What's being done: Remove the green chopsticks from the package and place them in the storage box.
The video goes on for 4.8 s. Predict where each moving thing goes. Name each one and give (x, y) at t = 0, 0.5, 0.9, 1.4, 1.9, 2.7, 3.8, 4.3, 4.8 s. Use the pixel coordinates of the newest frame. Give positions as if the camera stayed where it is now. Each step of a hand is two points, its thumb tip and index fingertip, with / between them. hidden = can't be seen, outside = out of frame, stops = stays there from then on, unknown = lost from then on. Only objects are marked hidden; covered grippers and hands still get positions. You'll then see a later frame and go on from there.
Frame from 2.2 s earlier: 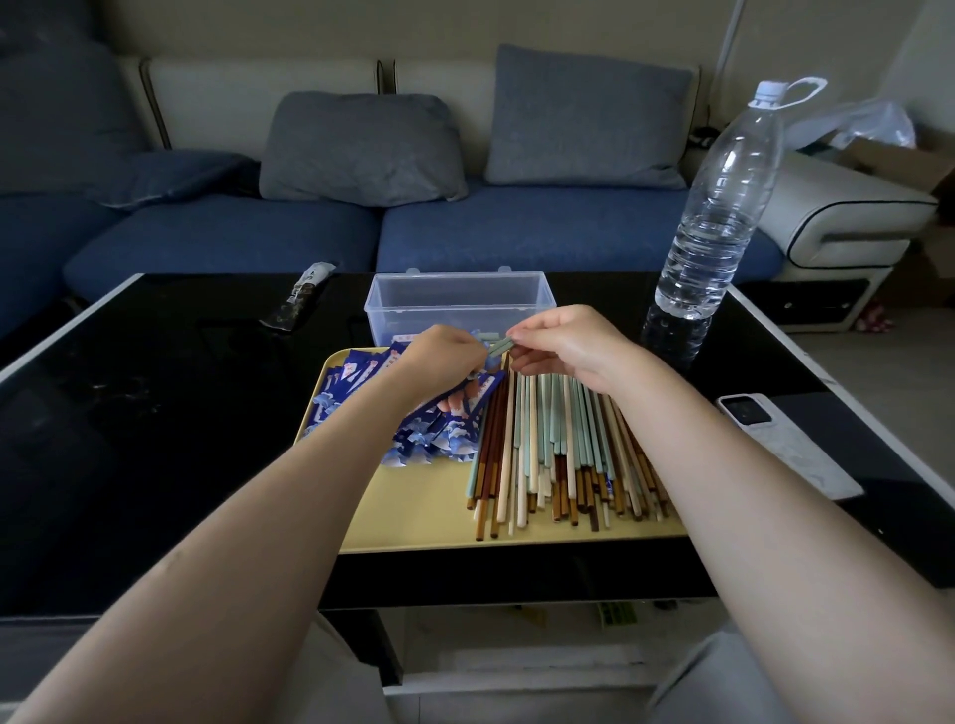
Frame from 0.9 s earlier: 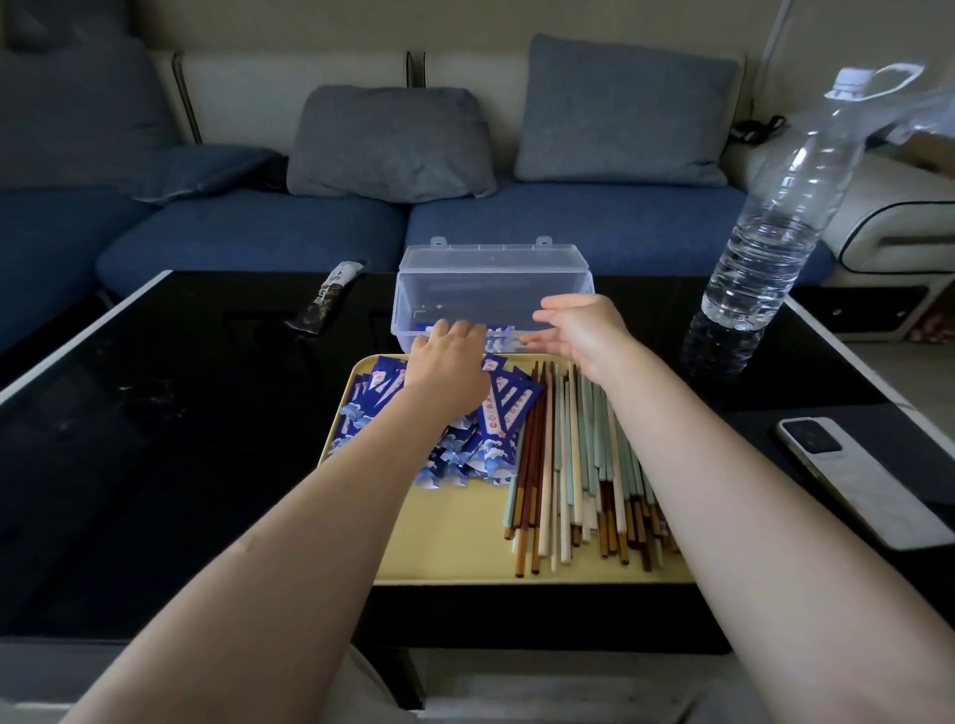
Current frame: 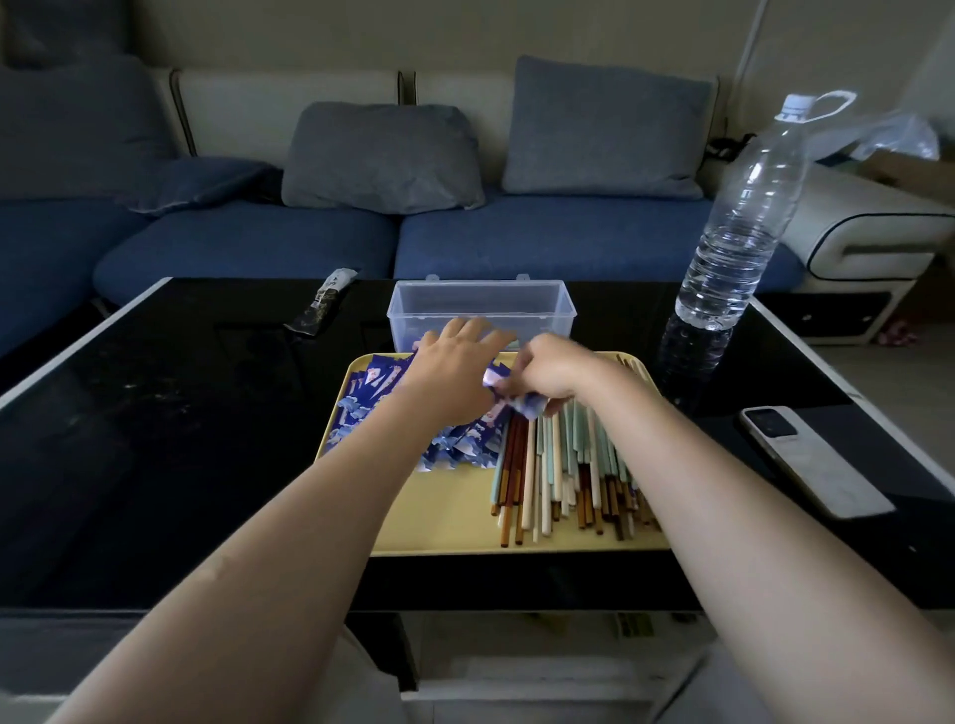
blue paper sleeve with green chopsticks: (502, 343) (528, 361) stops
blue paper chopstick sleeve: (515, 393) (520, 376) (526, 378) (520, 381) (512, 425) (473, 428) (487, 426) (490, 424) (480, 430)
green chopstick: hidden hidden hidden hidden hidden (591, 329) (525, 370) stops
green chopstick: hidden hidden hidden hidden hidden hidden hidden (562, 387) (574, 310)
left hand: (494, 384)/(512, 328) (528, 374)/(498, 380) (530, 370)/(502, 382) (526, 375)/(499, 377) (542, 388)/(520, 414) (516, 405)/(510, 411) (511, 389)/(511, 402) stops
right hand: (496, 386)/(512, 394) (572, 365)/(578, 384) (579, 417)/(593, 419) (570, 421)/(583, 411) (564, 415)/(577, 410) (615, 302)/(605, 308) (558, 420)/(572, 414) (560, 396)/(575, 404) (591, 289)/(568, 313)

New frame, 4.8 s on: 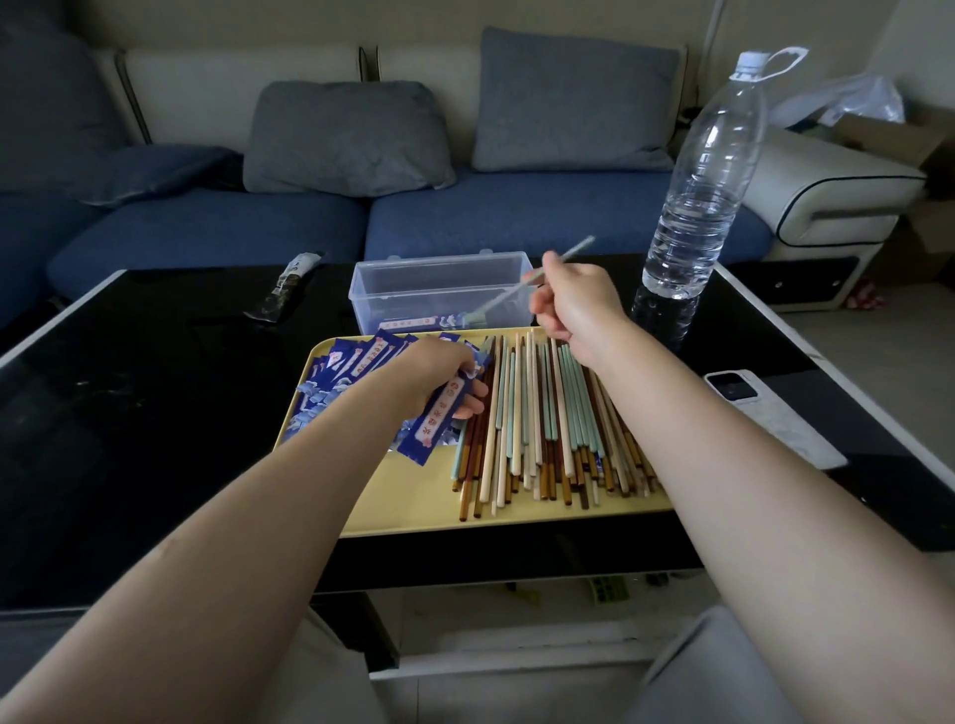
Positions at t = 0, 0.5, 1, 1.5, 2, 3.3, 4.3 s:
blue paper chopstick sleeve: (442, 408) (444, 402) (439, 399) (454, 337) (469, 275) (419, 316) (419, 316)
green chopstick: (485, 346) (504, 345) (496, 337) (474, 317) (522, 264) (463, 310) hidden
green chopstick: (528, 281) (534, 301) (505, 323) (474, 311) (521, 260) (462, 307) hidden
blue paper chopstick sleeve: hidden hidden hidden (457, 390) (457, 390) (465, 414) (531, 385)
left hand: (470, 369)/(472, 377) (474, 358)/(483, 374) (466, 351)/(475, 367) (455, 316)/(461, 320) (426, 332)/(424, 281) (423, 349)/(425, 342) (508, 370)/(503, 337)
right hand: (546, 259)/(525, 285) (540, 279)/(525, 303) (530, 296)/(544, 265) (488, 304)/(483, 304) (534, 258)/(537, 262) (462, 386)/(481, 384) (471, 364)/(499, 376)

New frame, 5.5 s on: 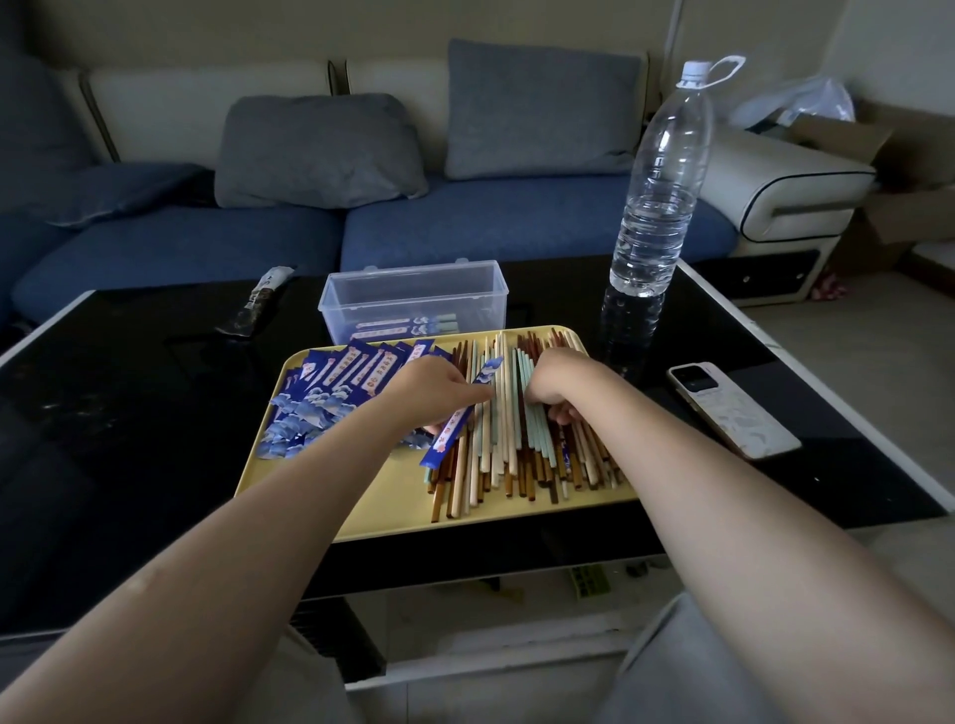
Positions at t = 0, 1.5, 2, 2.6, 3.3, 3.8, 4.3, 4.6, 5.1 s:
blue paper chopstick sleeve: (461, 413) (436, 397) (452, 413) (440, 414) (434, 406) (421, 398) (437, 260) (409, 299) (387, 321)
green chopstick: hidden (458, 317) (472, 335) (460, 344) (492, 342) (474, 334) (498, 255) (454, 285) (436, 315)
green chopstick: hidden hidden hidden (498, 308) (507, 308) (471, 330) (497, 250) (454, 281) (436, 312)
left hand: (490, 383)/(463, 410) (449, 349)/(456, 357) (472, 369)/(466, 371) (453, 371)/(453, 370) (459, 366)/(469, 373) (447, 350)/(455, 365) (370, 327)/(369, 282) (382, 346)/(385, 294) (385, 349)/(385, 305)
right hand: (534, 387)/(553, 374) (522, 345)/(528, 358) (516, 399)/(535, 389) (502, 303)/(487, 298) (496, 301)/(492, 329) (489, 317)/(473, 316) (511, 252)/(508, 253) (467, 276)/(468, 281) (457, 274)/(450, 264)

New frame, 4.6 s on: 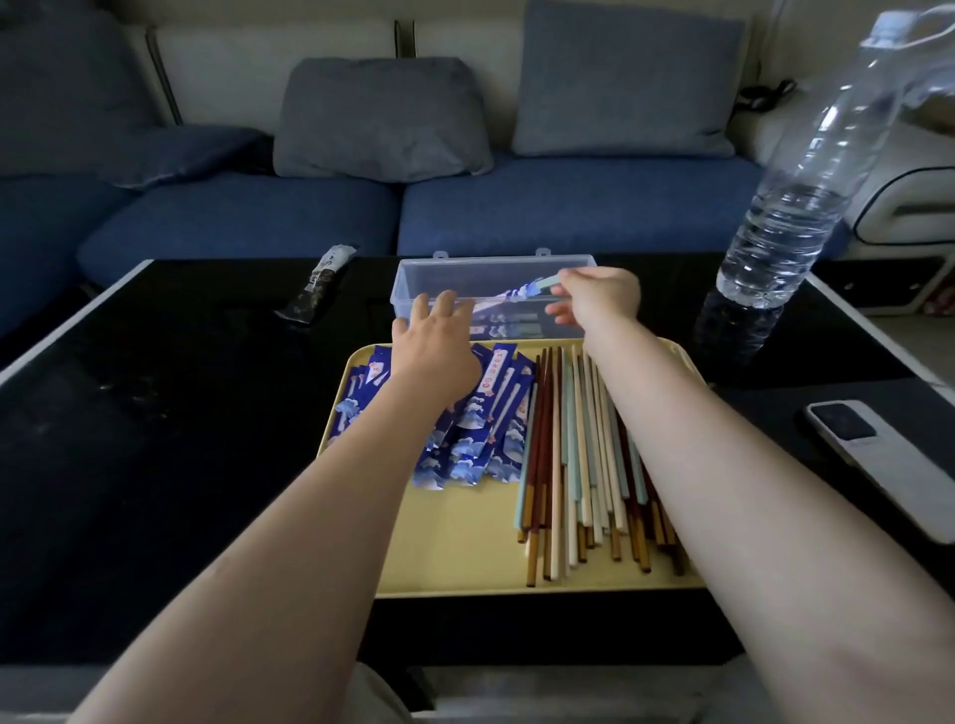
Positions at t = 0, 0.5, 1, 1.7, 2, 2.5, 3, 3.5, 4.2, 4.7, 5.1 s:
blue paper chopstick sleeve: (498, 299) (474, 327) stops
green chopstick: (548, 284) (527, 319) (527, 319) hidden hidden hidden hidden hidden hidden hidden hidden
green chopstick: (548, 279) (527, 316) (527, 316) hidden hidden hidden hidden hidden hidden hidden hidden
blue paper chopstick sleeve: (507, 411) (507, 411) (507, 411) (620, 417) (590, 397) (585, 380) (562, 393) (544, 401) (531, 417) (535, 407) (515, 422)
green chopstick: hidden hidden hidden hidden hidden hidden hidden (620, 361) (642, 310) (581, 342) (567, 355)
left hand: (461, 351)/(467, 290) (465, 355)/(466, 303) (475, 374)/(479, 382) (609, 407)/(627, 308) (604, 404)/(564, 367) (588, 390)/(553, 370) (557, 393)/(535, 382) (544, 366)/(545, 386) (545, 375)/(555, 387) (536, 368)/(544, 392) (540, 400)/(531, 409)
right hand: (564, 274)/(562, 280) (556, 273)/(547, 259) (509, 386)/(531, 405) (575, 377)/(564, 379) (644, 403)/(645, 411) (615, 405)/(632, 398) (617, 406)/(629, 389) (624, 338)/(609, 329) (632, 303)/(612, 330) (604, 344)/(589, 317) (567, 431)/(564, 416)

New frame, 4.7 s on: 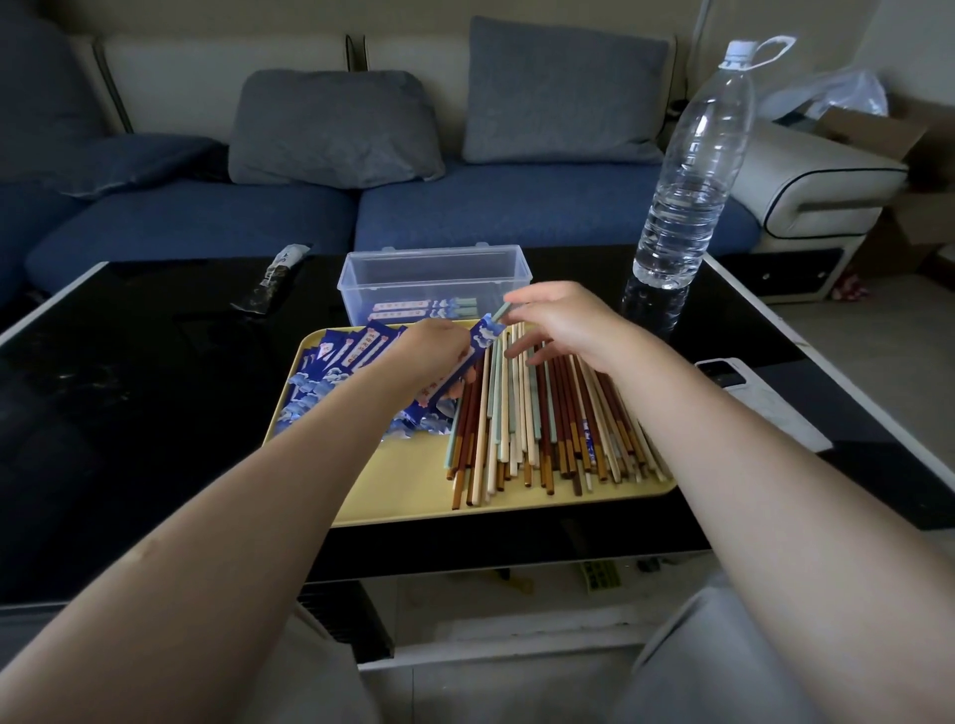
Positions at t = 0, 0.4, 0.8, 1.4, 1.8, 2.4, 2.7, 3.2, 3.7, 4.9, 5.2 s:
blue paper chopstick sleeve: (458, 366) (445, 382) (436, 397) (436, 402) (439, 390) (446, 385) (445, 381) (470, 320) (443, 259) (409, 304) (409, 304)
green chopstick: (500, 313) (489, 325) (478, 335) (476, 325) (474, 317) (511, 319) (502, 313) (495, 313) (512, 248) (457, 299) (457, 299)
green chopstick: hidden hidden hidden hidden (499, 317) (543, 275) (499, 308) (495, 309) (512, 244) (457, 297) (457, 297)
left hand: (460, 334)/(467, 353) (466, 363)/(460, 371) (459, 369)/(453, 370) (460, 371)/(455, 373) (453, 355)/(461, 364) (476, 323)/(478, 369) (473, 324)/(474, 363) (454, 308)/(452, 341) (384, 276)/(378, 256) (398, 309)/(391, 277) (410, 330)/(417, 334)
right hand: (517, 313)/(508, 292) (490, 389)/(491, 379) (484, 396)/(486, 357) (482, 380)/(488, 370) (504, 326)/(490, 313) (531, 273)/(516, 291) (529, 272)/(553, 259) (504, 301)/(503, 299) (519, 247)/(522, 243) (456, 273)/(452, 278) (435, 358)/(460, 375)

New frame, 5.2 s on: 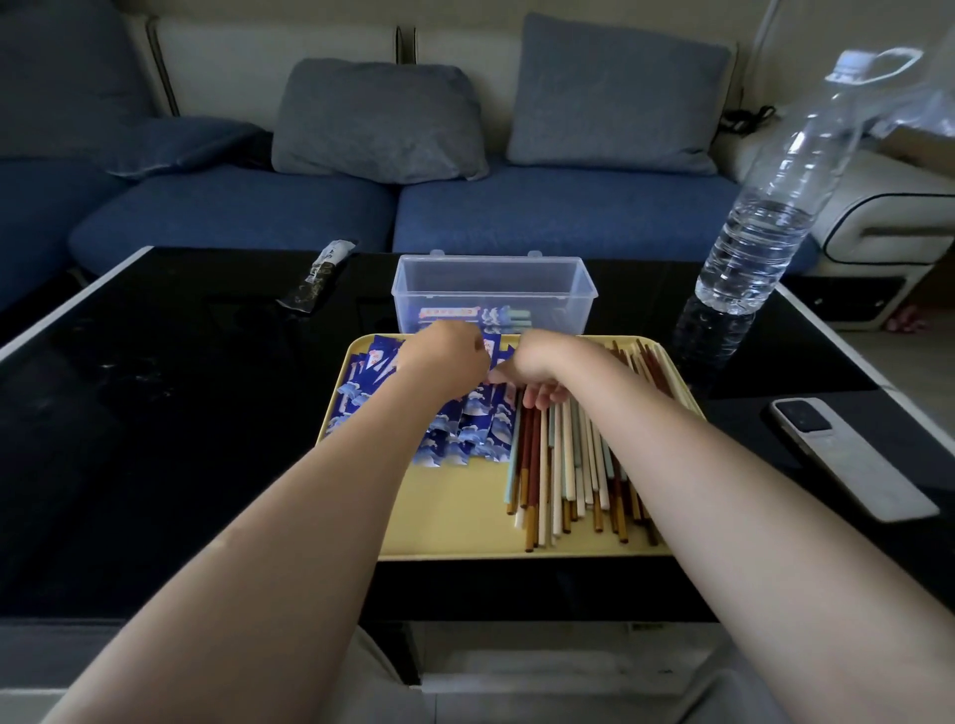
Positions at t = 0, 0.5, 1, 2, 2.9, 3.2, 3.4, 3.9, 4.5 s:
blue paper chopstick sleeve: (489, 366) (494, 368) (493, 374) (485, 420) (516, 419) (508, 427) (510, 423) (510, 424) (498, 434)
green chopstick: hidden hidden hidden hidden (592, 348) (627, 302) (633, 302) (553, 340) (552, 362)
left hand: (468, 345)/(473, 349) (467, 362)/(472, 364) (465, 369)/(472, 368) (557, 356)/(516, 397) (545, 362)/(544, 390) (542, 366)/(554, 399) (541, 365)/(548, 404) (552, 375)/(548, 389) (539, 393)/(534, 404)
right hand: (491, 375)/(516, 396) (492, 402)/(510, 402) (504, 381)/(509, 393) (602, 414)/(616, 417) (598, 335)/(586, 332) (642, 275)/(618, 298) (654, 272)/(628, 296) (580, 355)/(564, 365) (557, 415)/(578, 411)

